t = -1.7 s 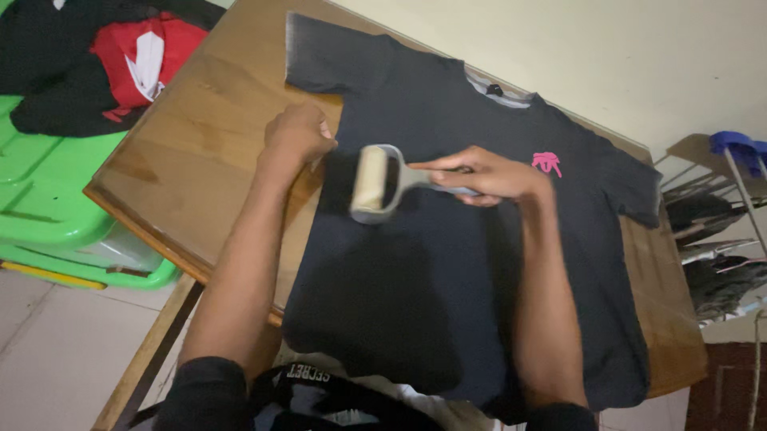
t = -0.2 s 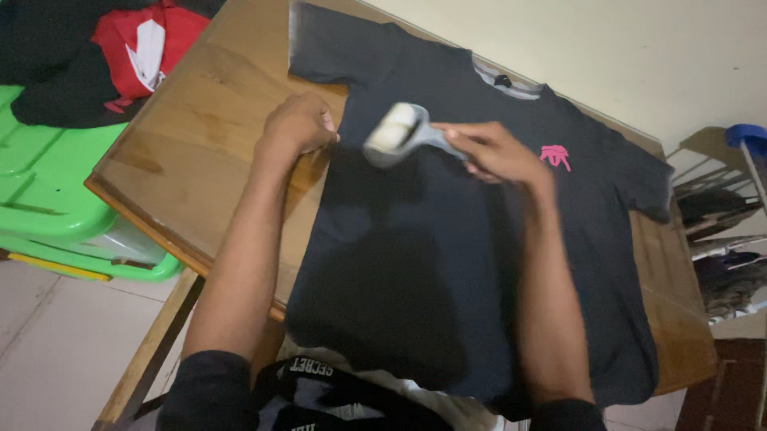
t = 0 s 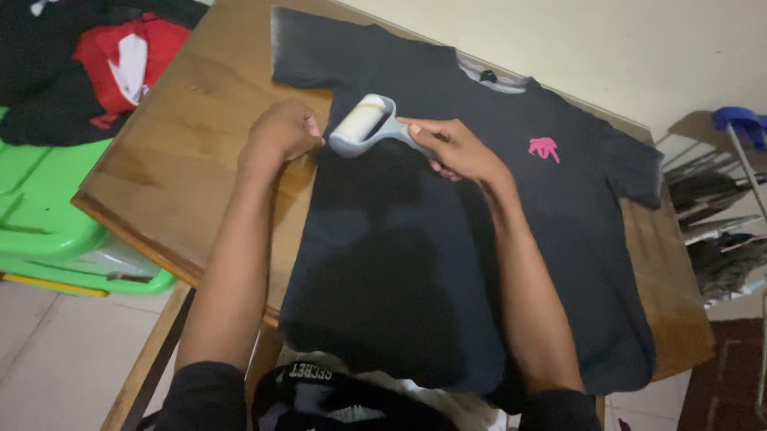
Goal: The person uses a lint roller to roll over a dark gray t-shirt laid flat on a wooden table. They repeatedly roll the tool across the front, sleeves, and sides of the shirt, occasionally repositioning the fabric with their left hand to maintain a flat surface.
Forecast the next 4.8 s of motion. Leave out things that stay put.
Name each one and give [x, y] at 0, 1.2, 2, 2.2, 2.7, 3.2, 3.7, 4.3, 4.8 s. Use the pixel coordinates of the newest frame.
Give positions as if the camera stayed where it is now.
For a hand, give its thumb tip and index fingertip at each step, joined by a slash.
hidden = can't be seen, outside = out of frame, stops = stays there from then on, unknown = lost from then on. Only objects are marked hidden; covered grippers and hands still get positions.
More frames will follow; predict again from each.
gray lint roller with white roll: [381, 128] [588, 215] [591, 212] [621, 243] [571, 153] [637, 261] [599, 192] [620, 274] [533, 238]
left hand: [317, 145]/[311, 138] [496, 179]/[499, 153] [498, 183]/[505, 159] [499, 184]/[505, 162] [502, 191]/[508, 167] [501, 192]/[507, 171] [503, 193]/[509, 173] [500, 192]/[508, 174] [493, 184]/[504, 171]
right hand: [413, 130]/[400, 123] [632, 217]/[611, 211] [632, 221]/[612, 216] [661, 252]/[637, 246] [604, 159]/[589, 153] [678, 278]/[657, 278] [629, 207]/[612, 209] [654, 313]/[647, 290] [568, 255]/[550, 231]

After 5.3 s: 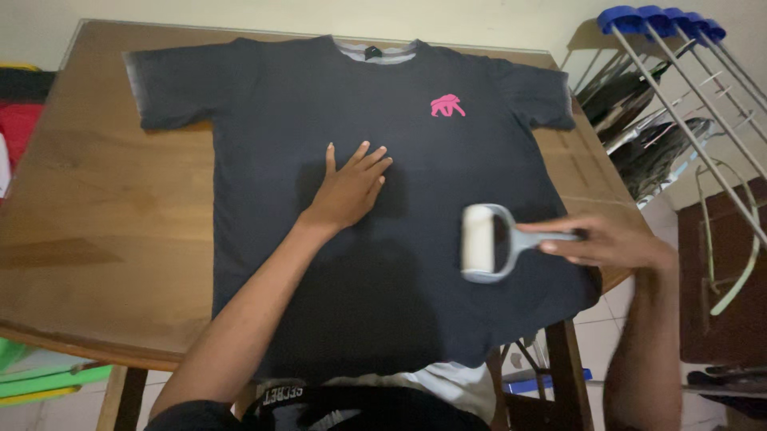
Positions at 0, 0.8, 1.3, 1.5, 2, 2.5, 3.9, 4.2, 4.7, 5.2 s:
gray lint roller with white roll: [506, 242] [518, 254] [451, 260] [541, 270] [434, 271] [533, 277] [503, 220] [564, 237] [511, 218] [531, 218]
left hand: [380, 178]/[386, 160] [380, 182]/[387, 161] [382, 185]/[387, 165] [381, 186]/[388, 167] [384, 288]/[377, 246] [367, 298]/[364, 260] [395, 300]/[392, 264] stops
right hand: [543, 249]/[520, 231] [557, 263]/[532, 244] [494, 269]/[467, 250] [575, 276]/[551, 258] [481, 280]/[454, 258] [576, 290]/[549, 270] [540, 226]/[520, 211] [597, 242]/[583, 227] [548, 224]/[531, 210] [564, 224]/[552, 210]

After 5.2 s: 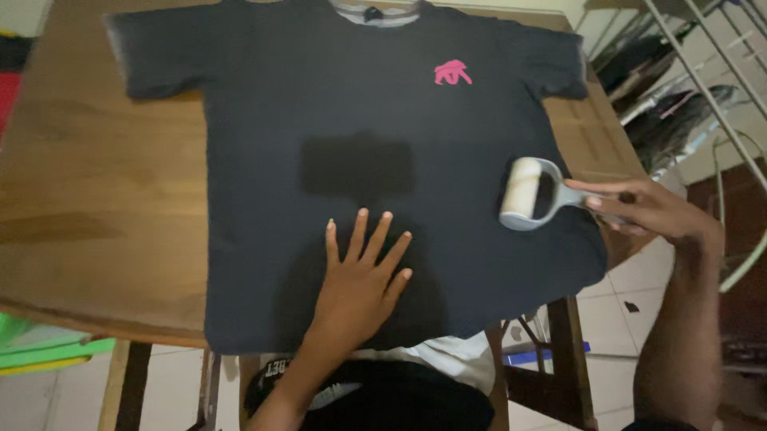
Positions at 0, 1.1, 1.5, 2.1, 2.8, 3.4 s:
gray lint roller with white roll: [549, 195] [218, 210] [246, 195] [235, 181] [242, 200] [211, 169]
left hand: [409, 272]/[405, 236] [188, 259]/[158, 226] [183, 256]/[158, 222] [186, 256]/[170, 221] stops
right hand: [584, 203]/[571, 188] [234, 215]/[247, 181] [268, 198]/[247, 155] [262, 201]/[253, 174] [249, 244]/[270, 214] [231, 219]/[225, 177]

